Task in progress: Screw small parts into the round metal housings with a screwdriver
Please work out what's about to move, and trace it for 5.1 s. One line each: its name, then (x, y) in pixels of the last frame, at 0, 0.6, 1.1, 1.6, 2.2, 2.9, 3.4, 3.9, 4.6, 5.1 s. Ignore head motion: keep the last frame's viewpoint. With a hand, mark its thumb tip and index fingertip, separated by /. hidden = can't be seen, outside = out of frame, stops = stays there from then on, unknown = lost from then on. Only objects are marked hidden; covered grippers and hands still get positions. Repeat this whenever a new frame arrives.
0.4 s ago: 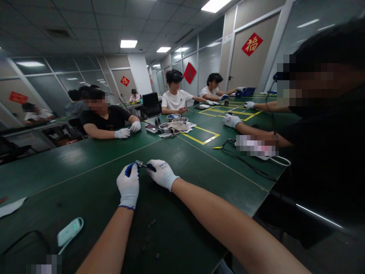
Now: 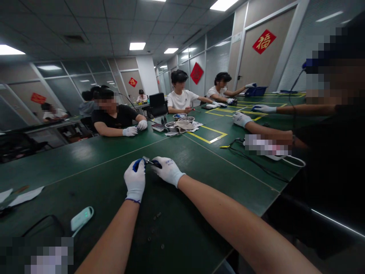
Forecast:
round metal housing with shaft: (147, 160) (144, 165) (130, 170) (137, 166) (145, 162) (147, 149) (147, 149) (147, 149) hidden hidden
round metal housing with shaft: hidden hidden hidden hidden (196, 141) (193, 143) (164, 166) (161, 170) stops
left hand: (143, 160)/(144, 160) (143, 161)/(143, 161) (130, 163)/(128, 161) (140, 172)/(147, 170) (139, 169)/(141, 166) (143, 168)/(146, 166) (158, 176)/(151, 165) (156, 177)/(155, 173) (149, 172)/(151, 181) (162, 174)/(157, 167)
right hand: (151, 167)/(151, 165) (151, 167)/(151, 165) (155, 161)/(155, 161) (168, 151)/(169, 153) (196, 138)/(200, 136) (192, 139)/(196, 138) (161, 159)/(169, 159) (157, 163)/(166, 164) stops

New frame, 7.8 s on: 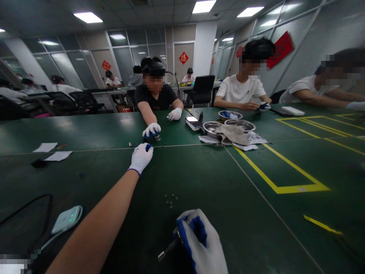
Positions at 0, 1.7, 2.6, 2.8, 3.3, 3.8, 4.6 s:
round metal housing with shaft: (179, 234) (179, 238) (187, 208) (190, 211) (198, 222) (195, 221) (193, 219)
left hand: (151, 147)/(151, 149) (172, 145)/(167, 138) (152, 181)/(160, 172) (142, 182)/(150, 168) (145, 183)/(147, 177) (141, 187)/(144, 177) (147, 191)/(147, 179)
right hand: (180, 217)/(180, 218) (180, 221)/(180, 219) (188, 198)/(192, 199) (189, 197)/(194, 200) (194, 202)/(198, 204) (191, 204)/(196, 206) (191, 202)/(195, 205)

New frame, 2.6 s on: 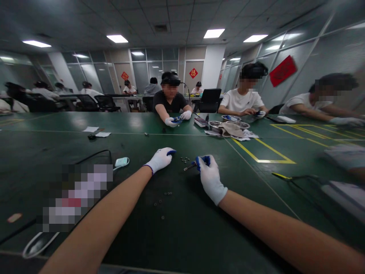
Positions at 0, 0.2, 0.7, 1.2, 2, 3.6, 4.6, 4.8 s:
round metal housing with shaft: (196, 164) (198, 165) (203, 170) (201, 168) (200, 168) (198, 171) hidden hidden
left hand: (170, 155)/(175, 150) (163, 154)/(168, 147) (165, 154)/(166, 152) (162, 157)/(164, 152) (167, 159)/(166, 154) (170, 164)/(172, 161) (260, 164)/(258, 161) (266, 161)/(263, 154)

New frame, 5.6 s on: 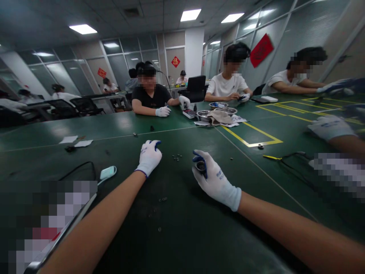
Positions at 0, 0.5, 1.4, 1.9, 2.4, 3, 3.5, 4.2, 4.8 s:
round metal housing with shaft: (200, 166) (199, 168) (193, 168) (194, 174) (192, 172) (193, 169) (192, 168) (196, 185) (194, 182)
small thin metal screwdriver bit: hidden hidden (189, 160) hidden hidden hidden (180, 158) hidden hidden
left hand: (156, 151)/(159, 143) (163, 157)/(161, 154) (185, 167)/(186, 158) (192, 176)/(192, 174) (192, 175)/(193, 173) (189, 168)/(188, 162) (172, 162)/(176, 157) (192, 189)/(197, 184) (187, 181)/(189, 179)
right hand: (193, 169)/(192, 153) (187, 167)/(192, 170) (190, 175)/(188, 169) (186, 176)/(187, 176) (189, 175)/(185, 172) (188, 172)/(186, 168) (185, 171)/(186, 167) (191, 189)/(187, 184) (188, 184)/(185, 180)

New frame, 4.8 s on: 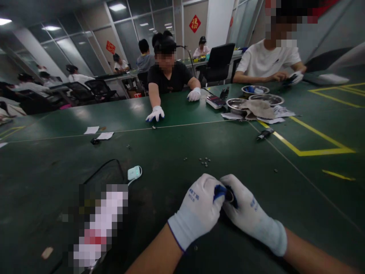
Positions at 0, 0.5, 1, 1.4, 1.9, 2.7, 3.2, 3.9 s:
round metal housing with shaft: (229, 195) (212, 170) (210, 171) (210, 174) (208, 173) (208, 166) (212, 170) (212, 175)
left hand: (221, 194)/(223, 192) (203, 168)/(201, 166) (208, 172)/(207, 169) (209, 174)/(209, 174) (206, 174)/(205, 172) (182, 158)/(182, 156) (208, 162)/(209, 155) (210, 178)/(209, 179)
right hand: (221, 195)/(218, 191) (206, 172)/(206, 167) (203, 173)/(205, 172) (202, 175)/(203, 173) (201, 174)/(201, 172) (202, 168)/(202, 163) (204, 173)/(207, 172) (200, 177)/(204, 177)

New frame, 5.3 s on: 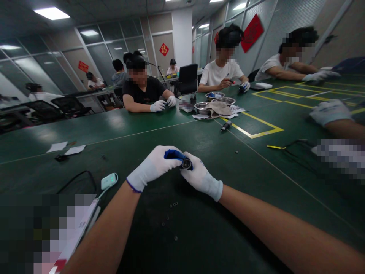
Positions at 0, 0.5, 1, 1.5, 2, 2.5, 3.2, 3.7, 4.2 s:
round metal housing with shaft: (186, 163) (188, 170) (187, 172) (189, 163) (170, 145) (161, 141) (164, 130) (165, 122) (165, 122)
round metal housing with shaft: (226, 126) (226, 126) (226, 126) (226, 126) (226, 126) (226, 126) (228, 125) (248, 130) (252, 133)
left hand: (184, 164)/(187, 160) (184, 171)/(184, 171) (183, 172)/(182, 172) (185, 164)/(186, 156) (175, 149)/(173, 142) (161, 143)/(160, 137) (160, 134)/(158, 131) (188, 143)/(189, 139) (233, 164)/(235, 160)
right hand: (181, 169)/(183, 168) (179, 175)/(178, 173) (179, 178)/(172, 175) (179, 168)/(180, 157) (184, 159)/(194, 133) unknown

